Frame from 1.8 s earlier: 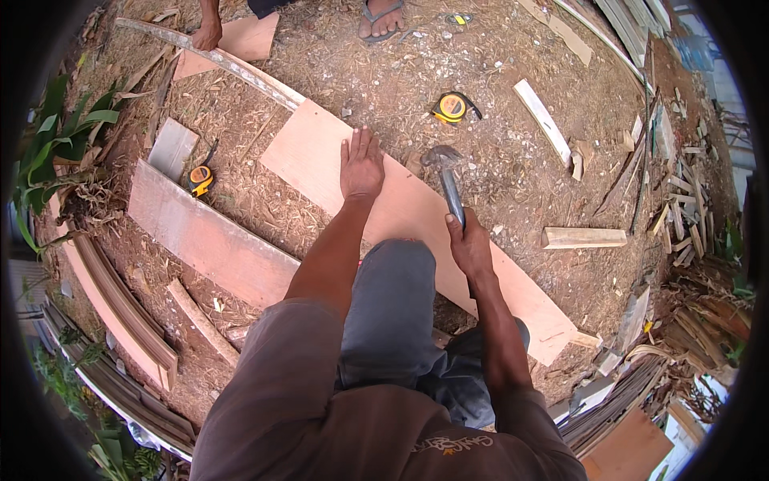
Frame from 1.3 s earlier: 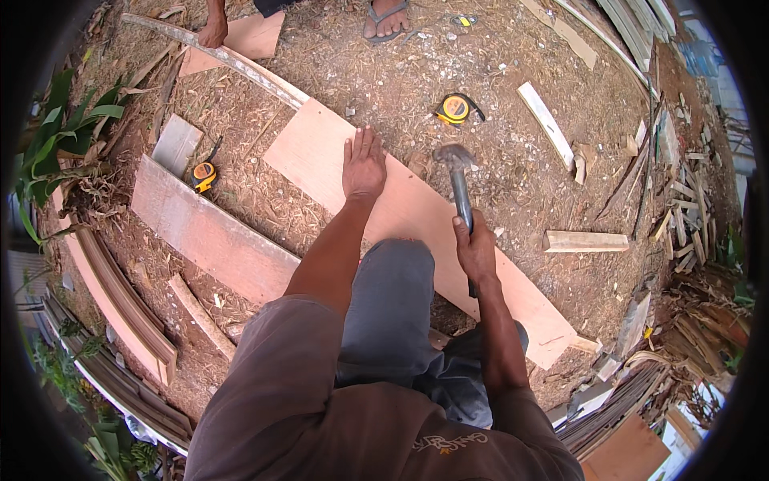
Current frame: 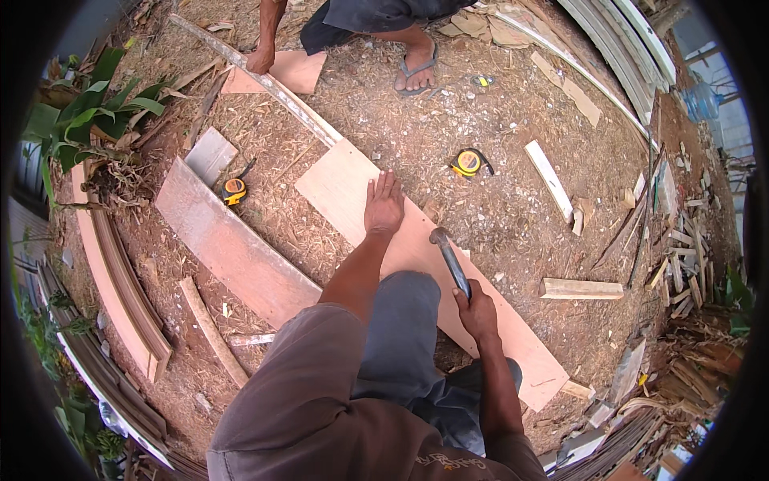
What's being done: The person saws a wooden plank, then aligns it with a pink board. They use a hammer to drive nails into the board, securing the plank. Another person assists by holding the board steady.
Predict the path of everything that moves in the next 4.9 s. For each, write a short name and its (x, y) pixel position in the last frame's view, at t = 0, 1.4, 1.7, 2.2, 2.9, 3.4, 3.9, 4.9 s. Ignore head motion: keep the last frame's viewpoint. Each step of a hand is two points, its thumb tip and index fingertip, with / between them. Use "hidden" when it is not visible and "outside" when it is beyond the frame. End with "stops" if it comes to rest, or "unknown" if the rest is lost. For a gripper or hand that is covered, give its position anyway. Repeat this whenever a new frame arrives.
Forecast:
claw hammer: (453, 265) (445, 426) (436, 423) (436, 438) hidden hidden hidden outside
small metal nail: hidden hidden hidden hidden hidden hidden (509, 418) (465, 340)
left hand: (402, 195)/(396, 179) (307, 144)/(303, 115) (336, 156)/(330, 122) (513, 379)/(560, 360) (416, 382)/(439, 363) (426, 387)/(450, 373) (501, 419)/(508, 409) (473, 346)/(474, 339)
right hand: (456, 291)/(466, 286) (427, 426)/(438, 428) (426, 418)/(433, 419) (443, 423)/(451, 421) (437, 403)/(439, 400) (435, 403)/(435, 403) (510, 425)/(511, 422) unknown

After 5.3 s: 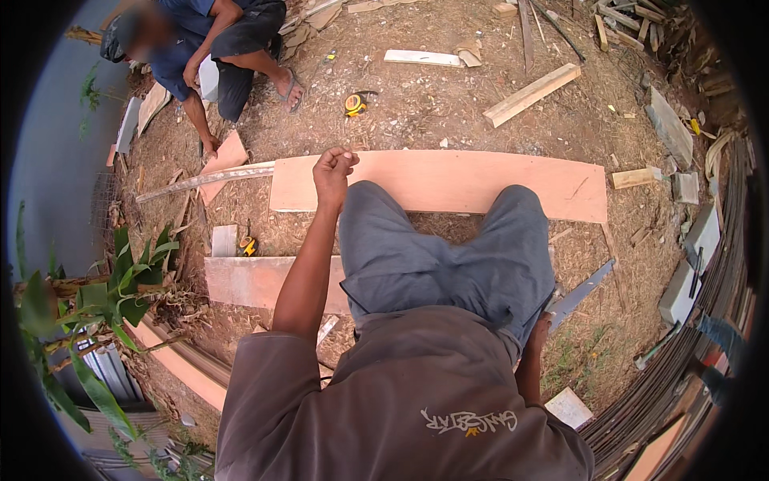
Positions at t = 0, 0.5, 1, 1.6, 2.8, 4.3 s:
claw hammer: (560, 335) (556, 322) (535, 167) (426, 147) (443, 152) (495, 179)
small metal nail: (347, 156) (377, 152) (399, 156) (402, 158) hidden hidden
left hand: (350, 153)/(350, 150) (384, 149)/(385, 148) (400, 156)/(400, 155) (406, 158)/(405, 156) (377, 163)/(367, 154) (377, 163)/(368, 156)
right hand: (537, 313)/(544, 314) (551, 317)/(548, 320) (527, 197)/(533, 183) (419, 166)/(428, 153) (424, 175)/(435, 162) (416, 169)/(428, 150)

